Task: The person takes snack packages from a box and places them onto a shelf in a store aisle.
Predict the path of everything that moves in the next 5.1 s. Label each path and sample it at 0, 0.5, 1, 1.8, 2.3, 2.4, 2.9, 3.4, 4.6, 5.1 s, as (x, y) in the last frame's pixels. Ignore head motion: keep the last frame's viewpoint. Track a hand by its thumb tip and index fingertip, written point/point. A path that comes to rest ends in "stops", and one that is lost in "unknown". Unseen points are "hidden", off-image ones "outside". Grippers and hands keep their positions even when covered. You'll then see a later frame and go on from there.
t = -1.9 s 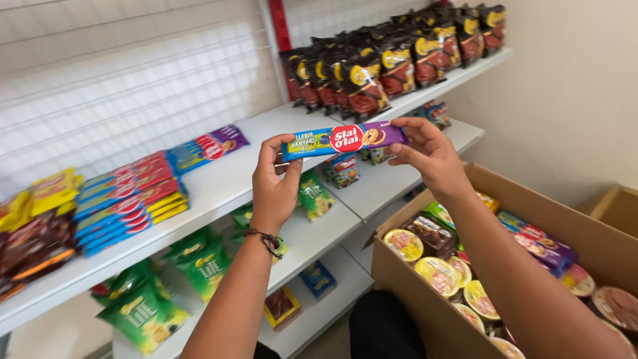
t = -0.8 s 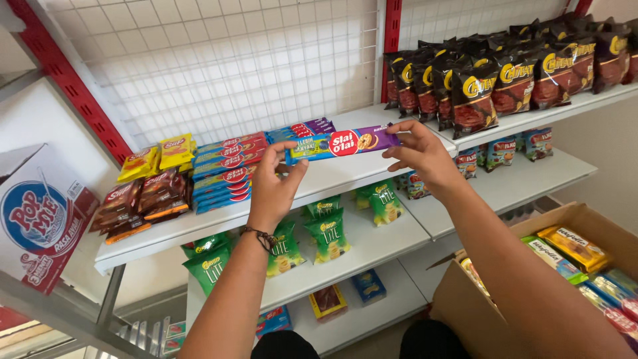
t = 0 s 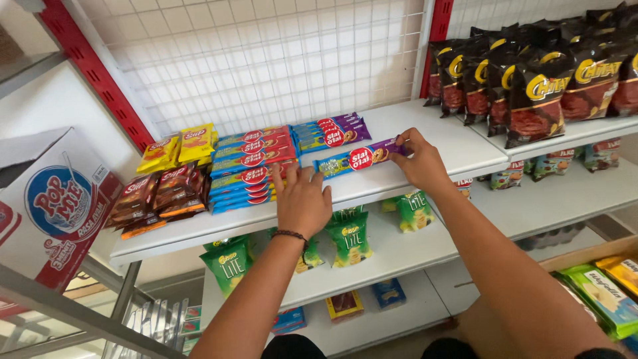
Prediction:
blue and purple Slai O'lai biscuit pack: (359, 159) (344, 153) (337, 148) (333, 143) (332, 142) (332, 142) (331, 140) (331, 140) (330, 147) (330, 147)
left hand: (328, 190)/(321, 178) (349, 180)/(327, 172) (348, 165)/(321, 163) (344, 159)/(316, 158) (344, 160)/(316, 157) (344, 159)/(315, 156) (346, 156)/(315, 153) (346, 154)/(315, 153) (545, 298)/(549, 273) outside
right hand: (391, 157)/(399, 146) (376, 152)/(381, 141) (368, 147)/(373, 137) (364, 142)/(366, 137) (365, 141)/(364, 137) (367, 140)/(364, 137) (370, 140)/(364, 135) (371, 142)/(364, 136) outside outside

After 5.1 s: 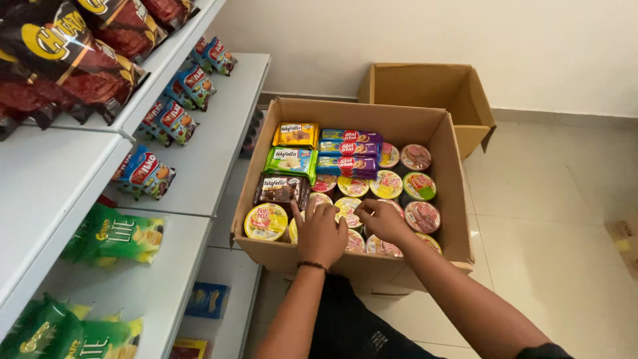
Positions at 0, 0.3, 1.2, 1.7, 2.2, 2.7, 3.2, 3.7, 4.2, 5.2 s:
blue and purple Slai O'lai biscuit pack: (347, 165) (347, 165) (350, 163) (360, 155) (309, 146) (179, 199) (71, 274) (47, 298) (25, 299) outside
left hand: (344, 220)/(339, 214) (347, 220)/(338, 209) (347, 217)/(339, 205) (346, 223)/(337, 210) (262, 180)/(240, 165) (109, 250)/(68, 248) outside outside outside outside
right hand: (357, 216)/(357, 215) (368, 178)/(371, 177) (373, 159)/(381, 163) (384, 154)/(391, 149) (343, 138)/(347, 129) (233, 176)/(234, 161) (139, 219)/(129, 200) (111, 243)/(124, 246) (107, 266)/(94, 238) outside

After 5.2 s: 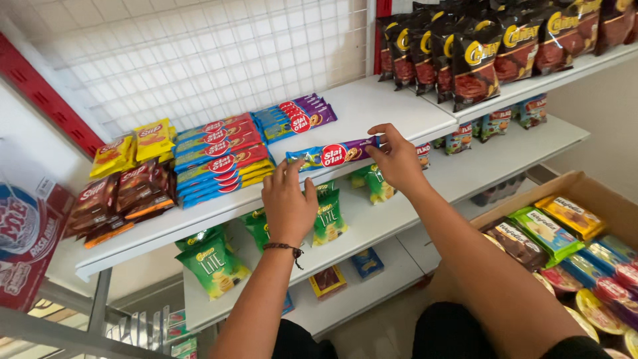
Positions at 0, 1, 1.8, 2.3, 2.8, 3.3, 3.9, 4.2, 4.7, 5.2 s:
blue and purple Slai O'lai biscuit pack: (333, 155) (306, 134) (301, 127) stops
left hand: (307, 181)/(302, 162) (334, 154)/(310, 144) (321, 143)/(301, 135) (322, 142)/(301, 135) (321, 141)/(301, 135) (322, 141)/(300, 135) (322, 142)/(300, 136) (321, 142)/(300, 136) (323, 146)/(308, 146) (325, 146)/(316, 147)
right hand: (369, 151)/(370, 134) (336, 120)/(333, 114) (330, 115)/(328, 109) (334, 118)/(328, 119) (334, 118)/(327, 119) (333, 119)/(326, 118) (333, 118)/(326, 117) (333, 119)/(325, 118) (334, 120)/(329, 117) (393, 171)/(387, 155)

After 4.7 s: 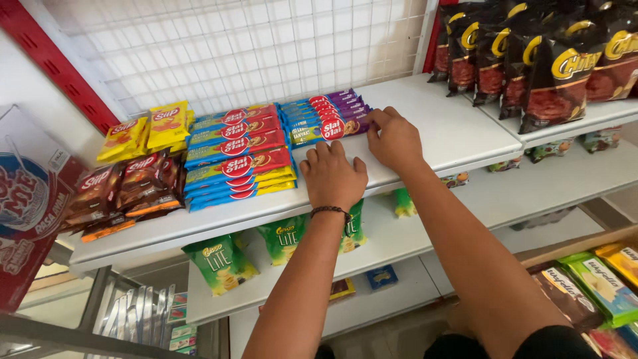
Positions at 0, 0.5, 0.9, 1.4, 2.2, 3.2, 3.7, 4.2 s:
blue and purple Slai O'lai biscuit pack: hidden outside outside outside outside outside outside (580, 271)
left hand: (357, 163)/(340, 158) (361, 163)/(349, 163) (443, 231)/(452, 223) outside outside outside (615, 354)/(618, 334) (522, 267)/(506, 235)
right hand: (374, 130)/(368, 126) (441, 209)/(436, 188) outside outside outside outside outside outside

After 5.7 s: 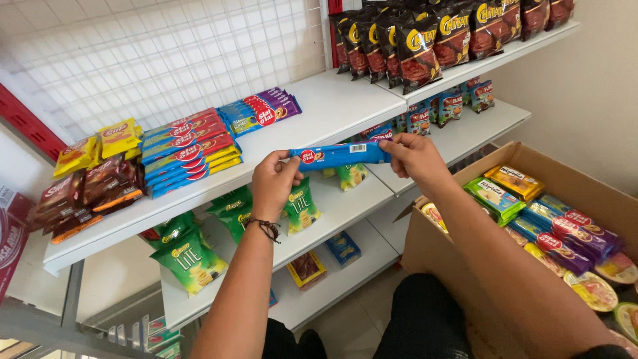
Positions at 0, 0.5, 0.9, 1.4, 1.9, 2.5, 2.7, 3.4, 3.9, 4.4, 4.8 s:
blue and purple Slai O'lai biscuit pack: (340, 156) (331, 145) (303, 136) (284, 127) (270, 119) (267, 116) (268, 116) (265, 115) (264, 115) (265, 116) (267, 120)
left hand: (297, 159)/(297, 154) (292, 161)/(291, 156) (274, 160)/(271, 151) (286, 149)/(279, 136) (288, 133)/(272, 128) (285, 130)/(269, 126) (284, 130)/(269, 126) (282, 130)/(268, 126) (282, 130)/(268, 126) (285, 135)/(273, 129) (287, 136)/(277, 137)
right hand: (382, 144)/(385, 150) (361, 146)/(370, 134) (333, 133)/(334, 114) (312, 119)/(311, 106) (298, 111)/(295, 99) (297, 110)/(296, 108) (298, 110)/(296, 109) (301, 110)/(295, 108) (302, 110)/(295, 108) (302, 110)/(299, 106) (304, 121)/(307, 120)

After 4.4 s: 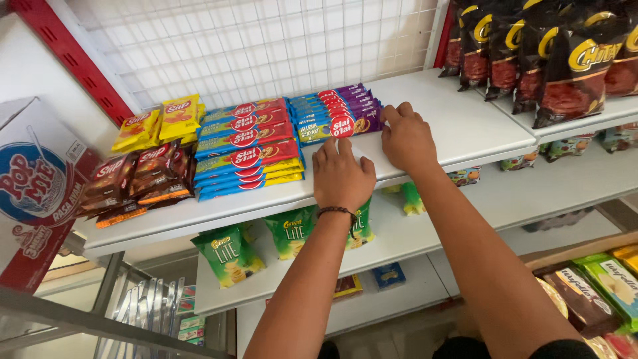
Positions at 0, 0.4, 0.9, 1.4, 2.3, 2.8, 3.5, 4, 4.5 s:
left hand: (363, 162)/(348, 149) (365, 164)/(351, 159) (372, 170)/(356, 165) (485, 277)/(489, 247) outside outside outside outside (636, 331)/(625, 299)
right hand: (389, 129)/(387, 123) (387, 142)/(391, 140) (439, 221)/(440, 190) outside outside outside outside outside outside

